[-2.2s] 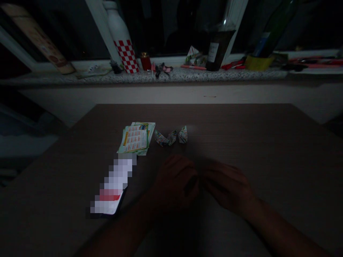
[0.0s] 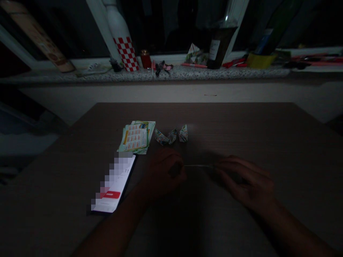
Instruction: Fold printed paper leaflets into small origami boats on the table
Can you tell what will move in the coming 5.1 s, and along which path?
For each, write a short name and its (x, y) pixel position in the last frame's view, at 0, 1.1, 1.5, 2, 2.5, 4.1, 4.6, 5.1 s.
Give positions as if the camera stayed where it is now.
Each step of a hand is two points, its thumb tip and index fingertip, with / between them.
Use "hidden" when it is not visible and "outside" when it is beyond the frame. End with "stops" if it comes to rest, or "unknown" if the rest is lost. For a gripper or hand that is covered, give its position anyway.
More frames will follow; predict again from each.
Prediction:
folded printed paper leaflet: (199, 166) (200, 161) (199, 160) (197, 159) (197, 161) (198, 167) (200, 181) (197, 174)
left hand: (182, 168)/(183, 167) (184, 162)/(186, 160) (187, 166)/(189, 162) (186, 165)/(187, 160) (192, 172)/(191, 169) (190, 170)/(195, 153) (193, 191)/(200, 190) (193, 187)/(195, 186)
right hand: (218, 171)/(214, 170) (217, 165)/(215, 164) (214, 165)/(212, 162) (212, 168)/(208, 161) (211, 169)/(204, 162) (206, 177)/(199, 173) (204, 192)/(198, 188) (201, 187)/(195, 185)

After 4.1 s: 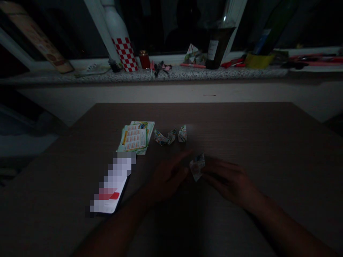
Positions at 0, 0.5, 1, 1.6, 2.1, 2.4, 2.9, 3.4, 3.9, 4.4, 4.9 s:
folded printed paper leaflet: (197, 167) (199, 181) (196, 174) (198, 173) (200, 173) (200, 173) (198, 182) (199, 183) (198, 182) (198, 175) (197, 179)
left hand: (189, 170)/(193, 153) (192, 191)/(199, 190) (192, 187)/(194, 186) (192, 180)/(192, 183) (194, 176)/(195, 177) (194, 176)/(195, 176) (198, 180)/(199, 177) (200, 180)/(203, 182) (198, 176)/(200, 181) (194, 171)/(196, 174) (194, 171)/(196, 175)
right hand: (205, 177)/(198, 173) (203, 192)/(197, 188) (200, 187)/(194, 185) (202, 184)/(199, 182) (206, 180)/(202, 184) (206, 178)/(203, 184) (204, 189)/(206, 198) (204, 185)/(208, 196) (202, 184)/(205, 193) (203, 177)/(201, 169) (201, 177)/(200, 175)

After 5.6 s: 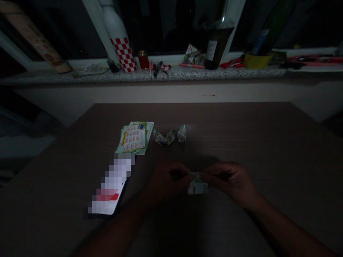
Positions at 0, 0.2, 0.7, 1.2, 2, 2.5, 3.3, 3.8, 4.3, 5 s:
folded printed paper leaflet: (198, 183) (201, 189) (202, 189) (204, 178) (197, 181) (199, 181) (199, 170) (200, 176) (199, 185) (196, 177)
left hand: (193, 178)/(193, 179) (198, 181)/(197, 184) (198, 178)/(199, 177) (197, 179)/(198, 177) (193, 175)/(196, 175) (194, 175)/(195, 175) (194, 172)/(189, 172) (198, 180)/(194, 180) (199, 178)/(197, 179) (192, 172)/(192, 174)
right hand: (203, 178)/(202, 177) (202, 180)/(200, 179) (201, 180)/(201, 179) (205, 168)/(197, 167) (202, 175)/(200, 175) (204, 173)/(202, 174) (202, 174)/(199, 172) (203, 173)/(201, 177) (200, 178)/(197, 180) (201, 176)/(202, 178)

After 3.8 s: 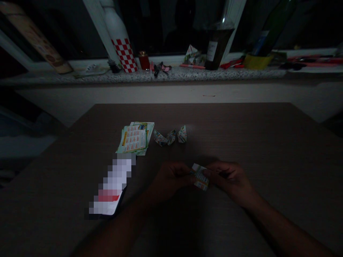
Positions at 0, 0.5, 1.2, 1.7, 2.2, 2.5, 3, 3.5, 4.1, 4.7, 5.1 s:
folded printed paper leaflet: (200, 176) (199, 185) (197, 177) (201, 181) (197, 181) (196, 177) (198, 183) (200, 181) (197, 184) (200, 184) (197, 175)
left hand: (198, 181)/(195, 181) (199, 178)/(198, 180) (193, 172)/(192, 174) (198, 176)/(199, 175) (195, 175)/(196, 175) (191, 172)/(192, 171) (195, 173)/(196, 175) (198, 176)/(199, 174) (195, 173)/(196, 175) (196, 174)/(196, 176) (195, 171)/(196, 174)
right hand: (204, 173)/(202, 177) (201, 178)/(198, 180) (201, 177)/(202, 179) (201, 178)/(201, 184) (199, 181)/(198, 184) (201, 174)/(200, 177) (203, 176)/(202, 178) (201, 176)/(198, 174) (200, 177)/(197, 173) (201, 177)/(199, 173) (203, 174)/(199, 169)

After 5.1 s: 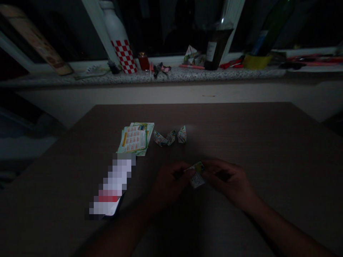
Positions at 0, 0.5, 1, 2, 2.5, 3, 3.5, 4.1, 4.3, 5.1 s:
folded printed paper leaflet: (197, 175) (197, 169) (198, 171) (202, 172) (202, 172) (202, 178) (199, 178) (200, 176) (200, 177) (205, 180)
left hand: (195, 171)/(196, 174) (193, 167)/(197, 172) (194, 178)/(197, 166) (193, 176)/(196, 172) (196, 174)/(192, 179) (196, 175)/(192, 168) (195, 171)/(197, 176) (194, 170)/(196, 174) (194, 171)/(196, 175) (194, 175)/(194, 182)
right hand: (203, 174)/(199, 169) (205, 171)/(201, 170) (209, 175)/(204, 168) (211, 174)/(210, 176) (208, 172)/(213, 179) (206, 173)/(214, 181) (203, 176)/(206, 173) (202, 177)/(201, 185) (205, 175)/(204, 187) (200, 184)/(200, 194)

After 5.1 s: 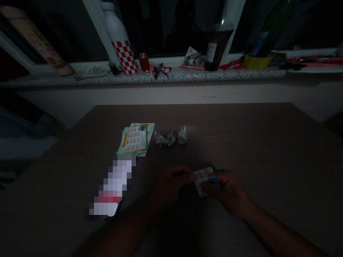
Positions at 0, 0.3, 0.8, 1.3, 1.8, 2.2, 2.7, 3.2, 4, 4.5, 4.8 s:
folded printed paper leaflet: (205, 181) (206, 178) (204, 174) (202, 164) (197, 166) (200, 168) (200, 169) (199, 178) (201, 181) (202, 188) (202, 181)
left hand: (195, 176)/(195, 183) (195, 175)/(194, 180) (194, 172)/(193, 177) (193, 172)/(192, 164) (192, 175)/(195, 172) (195, 175)/(196, 173) (196, 174)/(190, 176) (198, 174)/(198, 174) (199, 173)/(197, 184) (200, 178)/(196, 187) (197, 173)/(194, 183)
right hand: (200, 184)/(200, 195) (199, 185)/(208, 197) (198, 186)/(202, 192) (208, 172)/(208, 172) (208, 175)/(206, 171) (208, 172)/(209, 175) (206, 172)/(211, 177) (203, 177)/(208, 182) (199, 185)/(208, 206) (210, 174)/(214, 202) (203, 185)/(211, 207)

